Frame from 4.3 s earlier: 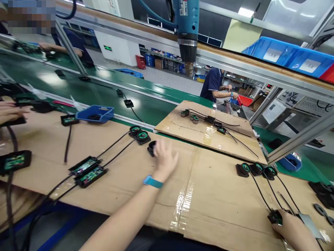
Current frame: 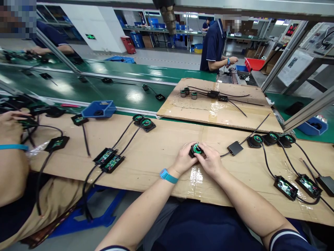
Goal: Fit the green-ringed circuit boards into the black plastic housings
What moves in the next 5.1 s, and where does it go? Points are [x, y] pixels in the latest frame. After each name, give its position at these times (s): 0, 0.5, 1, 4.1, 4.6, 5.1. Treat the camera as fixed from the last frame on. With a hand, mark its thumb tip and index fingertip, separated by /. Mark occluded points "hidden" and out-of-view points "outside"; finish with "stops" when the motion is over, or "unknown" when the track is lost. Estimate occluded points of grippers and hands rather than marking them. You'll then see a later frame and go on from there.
black plastic housing: [195, 150] [195, 150] [202, 148] [154, 126] stops
green-ringed circuit board with cable and driver box: [197, 149] [196, 150] [204, 147] [154, 123] stops
left hand: [198, 154]/[198, 144] [198, 154]/[198, 144] [201, 167]/[191, 136] [135, 147]/[141, 139] unknown
right hand: [197, 153]/[196, 144] [196, 155]/[197, 144] [201, 151]/[201, 143] [194, 157]/[193, 158] [187, 158]/[190, 155] unknown

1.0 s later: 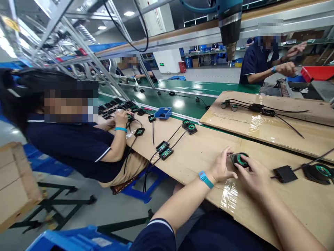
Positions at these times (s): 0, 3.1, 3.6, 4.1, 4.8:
black plastic housing: [239, 161] [197, 131] stops
green-ringed circuit board with cable and driver box: [242, 160] [197, 128] stops
left hand: [239, 180]/[230, 146] [182, 145]/[186, 139] outside outside outside
right hand: [239, 164]/[240, 155] [230, 168]/[228, 169] [221, 167]/[224, 164] unknown

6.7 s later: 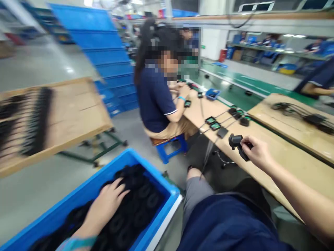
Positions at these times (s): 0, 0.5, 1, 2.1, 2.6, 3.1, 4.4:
bunch of black plastic housings: [240, 144] [282, 147] [273, 141] hidden hidden hidden [270, 139]
bunch of black plastic housings: [123, 183] [156, 168] [194, 150] [255, 134] stops
black plastic housing: hidden hidden hidden hidden hidden [148, 197] [267, 155]
black plastic housing: hidden hidden hidden hidden outside outside [200, 169]
right hand: [244, 146]/[243, 144] [293, 147]/[289, 147] [281, 143]/[286, 138] unknown

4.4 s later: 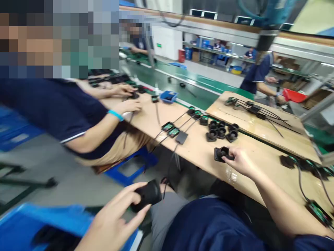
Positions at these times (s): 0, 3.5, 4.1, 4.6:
black plastic housing: [223, 154] [249, 152] stops
black plastic housing: [148, 195] [236, 146] stops
pair of black plastic housings: hidden hidden [236, 160] [225, 151]
right hand: [221, 159]/[231, 162] [243, 179]/[241, 162] [247, 165]/[246, 162] [232, 159]/[234, 156]

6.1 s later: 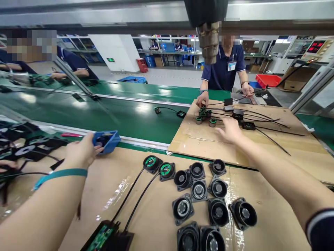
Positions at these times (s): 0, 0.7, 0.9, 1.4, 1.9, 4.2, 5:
black plastic housing: [243, 213] [243, 213] [243, 213] [253, 228] [258, 234] hidden outside
green-ringed circuit board with cable and driver box: [213, 122] [269, 191] [282, 240] [281, 242] outside hidden outside
left hand: [96, 129]/[100, 132] outside/[254, 250] [261, 238]/[252, 206] [264, 240]/[251, 211] [264, 245]/[260, 228] outside/[259, 237] [254, 237]/[249, 222]
right hand: [218, 129]/[220, 120] [264, 198]/[261, 185] outside/[276, 230] outside/[276, 231] outside/[289, 248] unknown

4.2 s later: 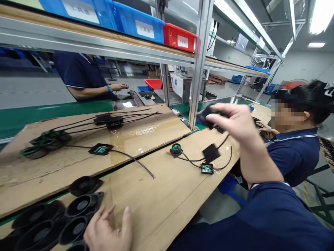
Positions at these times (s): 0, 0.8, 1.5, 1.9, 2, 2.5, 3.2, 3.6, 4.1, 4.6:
black plastic housing: [208, 117] [188, 141] [174, 150] stops
green-ringed circuit board with cable and driver box: [211, 115] [188, 136] [174, 146] stops
green-ringed circuit board with cable and driver box: hidden [28, 149] [28, 149] [53, 146] [59, 151] [62, 156] [51, 170] [42, 171] [110, 145] [140, 189]
left hand: [128, 210]/[116, 208] [122, 210]/[113, 205] [125, 211]/[127, 207] unknown
right hand: [207, 115]/[208, 109] [187, 137]/[192, 135] outside/[16, 134] [23, 144]/[43, 137] [27, 149]/[45, 141] [36, 153]/[48, 150] [55, 166]/[68, 161] [21, 187]/[21, 184] [94, 148]/[94, 138] [134, 197]/[129, 194]

